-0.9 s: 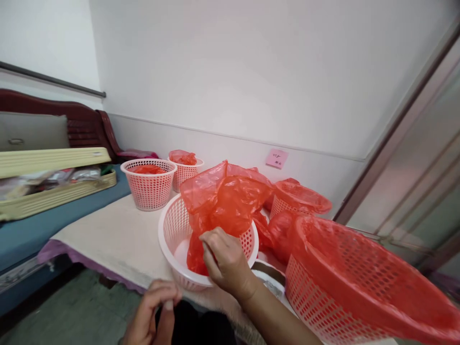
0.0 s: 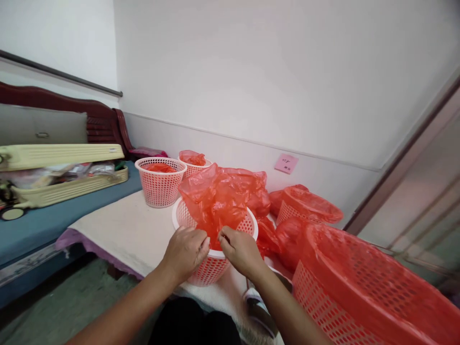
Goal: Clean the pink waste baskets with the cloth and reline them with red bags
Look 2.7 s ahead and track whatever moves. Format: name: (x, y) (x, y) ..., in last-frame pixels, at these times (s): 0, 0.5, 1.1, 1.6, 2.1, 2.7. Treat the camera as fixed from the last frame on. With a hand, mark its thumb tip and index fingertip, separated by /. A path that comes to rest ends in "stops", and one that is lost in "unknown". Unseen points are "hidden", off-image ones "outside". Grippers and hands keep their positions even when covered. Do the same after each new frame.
red plastic bag: (216, 205) (219, 204) (215, 202) (224, 205) (224, 211) (221, 210)
left hand: (208, 238)/(203, 248) (209, 216)/(208, 206) (205, 230)/(206, 234) (221, 239)/(216, 248) (231, 261)/(223, 268) (225, 234)/(217, 241)
right hand: (222, 235)/(221, 242) (223, 233)/(223, 241) (225, 233)/(224, 238) (250, 225)/(244, 228) (241, 247)/(240, 254) (237, 254)/(236, 261)

